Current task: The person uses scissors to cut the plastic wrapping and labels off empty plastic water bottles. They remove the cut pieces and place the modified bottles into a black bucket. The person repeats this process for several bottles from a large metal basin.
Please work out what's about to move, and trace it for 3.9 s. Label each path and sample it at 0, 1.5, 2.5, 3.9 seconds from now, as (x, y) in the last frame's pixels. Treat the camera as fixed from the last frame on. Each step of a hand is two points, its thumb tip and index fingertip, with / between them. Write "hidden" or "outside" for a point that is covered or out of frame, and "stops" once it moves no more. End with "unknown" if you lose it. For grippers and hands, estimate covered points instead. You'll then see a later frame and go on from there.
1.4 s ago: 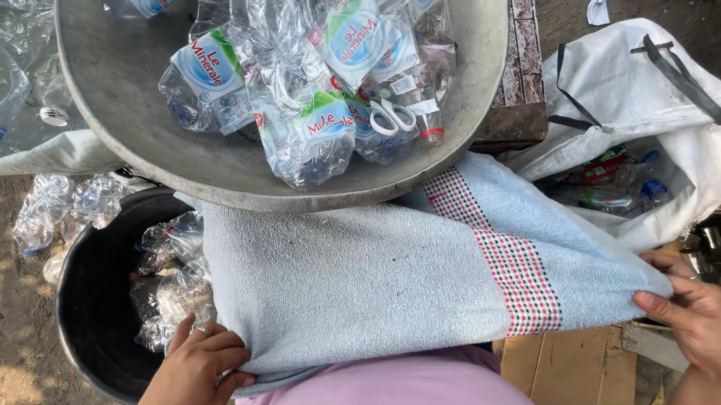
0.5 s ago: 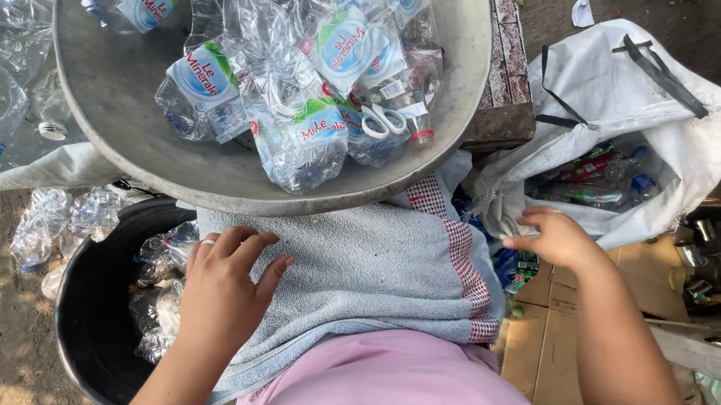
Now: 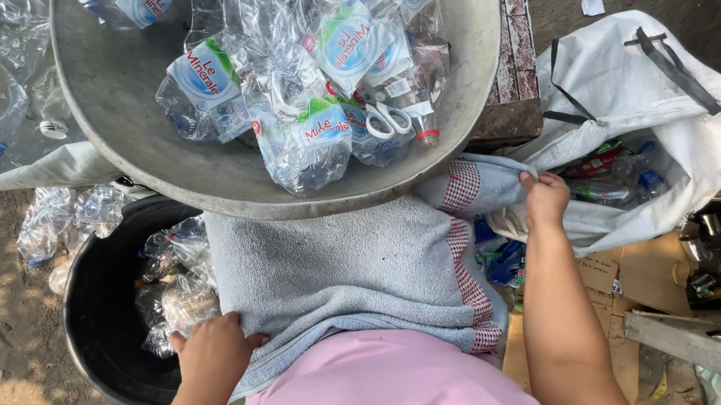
light blue towel: (355, 276) (342, 277) stops
white-handled scissors: (379, 111) (376, 118) (373, 90) (349, 115)
large crushed clear bottle with blue neck: (288, 99) (288, 99) (282, 89) (255, 36)
Le Minerale plastic label: (319, 125) (319, 125) (314, 125) (294, 72)
left hand: (266, 339)/(237, 339) (187, 211)/(186, 215) (293, 145)/(265, 149) (243, 95)/(228, 83)
right hand: (527, 173)/(531, 178) (386, 129)/(408, 112) (358, 124)/(366, 112) (362, 172)/(339, 154)

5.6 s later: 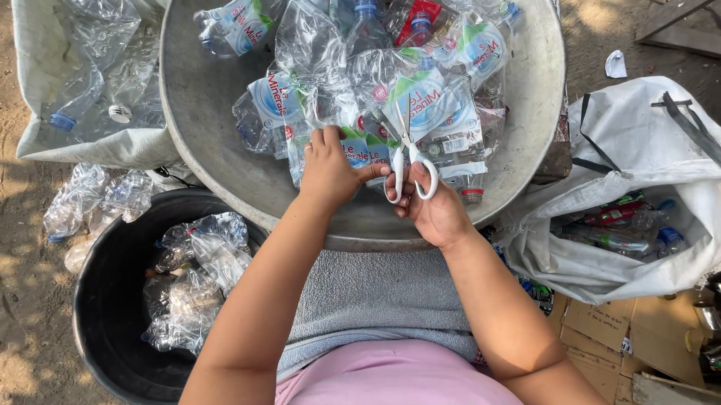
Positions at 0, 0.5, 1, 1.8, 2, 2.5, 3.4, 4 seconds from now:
white-handled scissors: (407, 147) (412, 145) (393, 169) (378, 165) stops
large crushed clear bottle with blue neck: (327, 96) (335, 87) (312, 69) (306, 62) (325, 69) (320, 72) stops
Le Minerale plastic label: (360, 151) (363, 153) (337, 105) (341, 82) (354, 89) stops
left hand: (389, 173)/(342, 141) (383, 177)/(338, 142) (278, 113)/(269, 100) (286, 113)/(279, 94) (302, 117)/(294, 94) (312, 131)/(293, 97) stops
right hand: (419, 160)/(392, 177) (426, 160)/(394, 173) (418, 199)/(378, 203) (390, 188)/(373, 196) (385, 192)/(374, 197) (385, 189)/(380, 194) (385, 191)/(380, 195) (377, 192)/(381, 201)

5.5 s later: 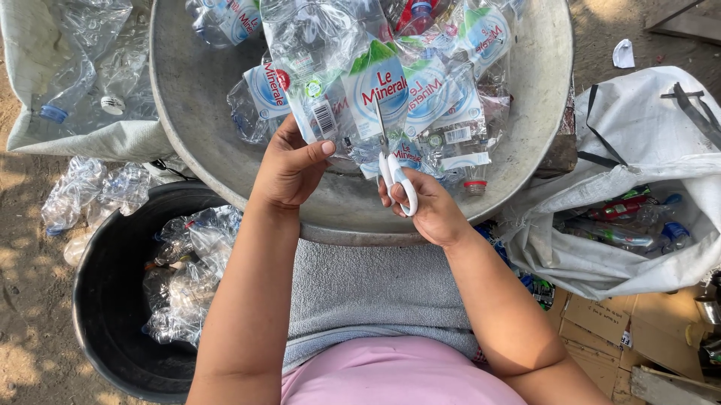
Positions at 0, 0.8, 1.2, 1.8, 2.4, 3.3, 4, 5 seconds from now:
white-handled scissors: (386, 158) (389, 156) (395, 154) (394, 155) (403, 152) (409, 151) (413, 150) (430, 145)
large crushed clear bottle with blue neck: (332, 62) (337, 64) (344, 70) (345, 70) (358, 70) (367, 74) (377, 74) (341, 61)
Le Minerale plastic label: (370, 92) (373, 95) (376, 106) (377, 106) (385, 117) (386, 122) (392, 126) (359, 87)
left hand: (333, 149)/(320, 109) (341, 156)/(326, 120) (344, 158)/(332, 123) (347, 162)/(335, 124) (351, 168)/(343, 132) (357, 171)/(348, 138) (360, 181)/(354, 149) (314, 123)/(310, 106)
right hand: (391, 183)/(385, 190) (389, 185)/(395, 194) (400, 178)/(393, 191) (392, 183)/(396, 191) (404, 177)/(400, 190) (408, 176)/(407, 192) (411, 179)/(411, 190) (410, 176)/(403, 176)

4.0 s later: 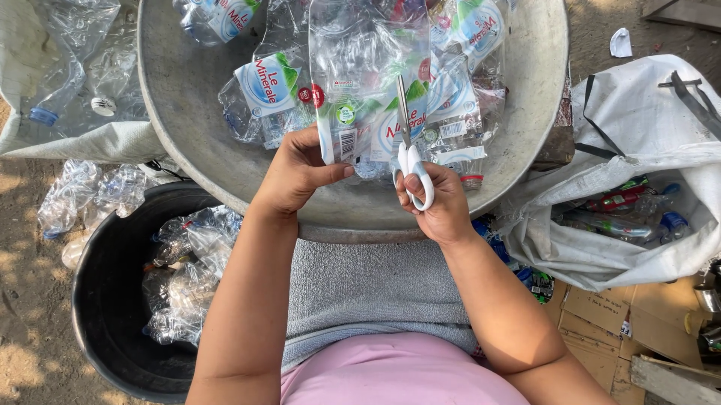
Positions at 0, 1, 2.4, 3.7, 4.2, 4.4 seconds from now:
white-handled scissors: (407, 146) (426, 140) (488, 116) stops
large crushed clear bottle with blue neck: (370, 70) (332, 57) (356, 64) (364, 75) (379, 56) (390, 56)
Le Minerale plastic label: (385, 121) (352, 83) (380, 106) (420, 127) (376, 159) (378, 171)
left hand: (355, 178)/(348, 147) (307, 120)/(302, 103) (336, 149)/(327, 126) (324, 136)/(324, 109) (367, 164)/(345, 93) (364, 170)/(349, 102)
right hand: (407, 175)/(406, 186) (405, 172)/(398, 172) (386, 127)/(420, 94) (386, 166)/(410, 126) (365, 165)/(372, 134) (373, 171)/(356, 132)

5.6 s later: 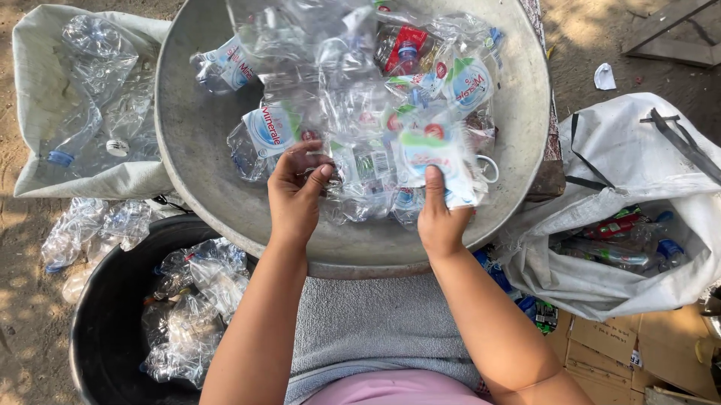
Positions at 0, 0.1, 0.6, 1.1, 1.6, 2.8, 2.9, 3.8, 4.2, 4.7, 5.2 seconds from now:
large crushed clear bottle with blue neck: (332, 96) (322, 94) (342, 108) (331, 115) (304, 102) (237, 118) (203, 118) (317, 116) (405, 121) (363, 115) (371, 114)
Le Minerale plastic label: (428, 155) (426, 149) (431, 153) (428, 170) (408, 170) (454, 154) (445, 153) (331, 172) (268, 183) stops
left hand: (330, 165)/(317, 144) (323, 162)/(312, 144) (335, 171)/(328, 155) (357, 176)/(325, 143) (365, 214)/(355, 161) (290, 169)/(281, 150) (272, 165)/(257, 149) (292, 164)/(290, 134) (320, 202)/(354, 147) (333, 172)/(300, 124) (375, 209)/(355, 174)
right hand: (423, 171)/(431, 159) (451, 168)/(461, 151) (421, 169)/(420, 155) (399, 190)/(407, 158) (389, 189)/(388, 164) (433, 166)/(416, 165) (425, 171)/(414, 170) (359, 225)/(388, 161) (366, 205)/(374, 177) (376, 211)/(402, 160) (377, 205)/(390, 179)

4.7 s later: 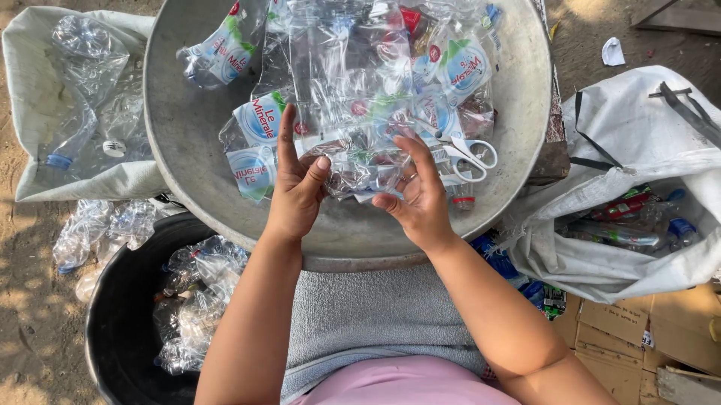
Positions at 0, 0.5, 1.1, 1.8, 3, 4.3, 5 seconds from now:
large crushed clear bottle with blue neck: (351, 96) (361, 95) (364, 93) (355, 89) (379, 118) (370, 103) (393, 94)
left hand: (324, 157)/(287, 109) (370, 195)/(348, 158) (374, 177)/(293, 117) (352, 156)/(334, 155) (324, 156)/(335, 132) (358, 137)/(299, 76) (354, 109)/(352, 95)
right hand: (369, 196)/(395, 142) (371, 190)/(383, 162) (376, 165)/(446, 111) (360, 154)/(386, 149) (384, 161)/(389, 140) (359, 123)/(385, 100) (393, 100)/(419, 51)

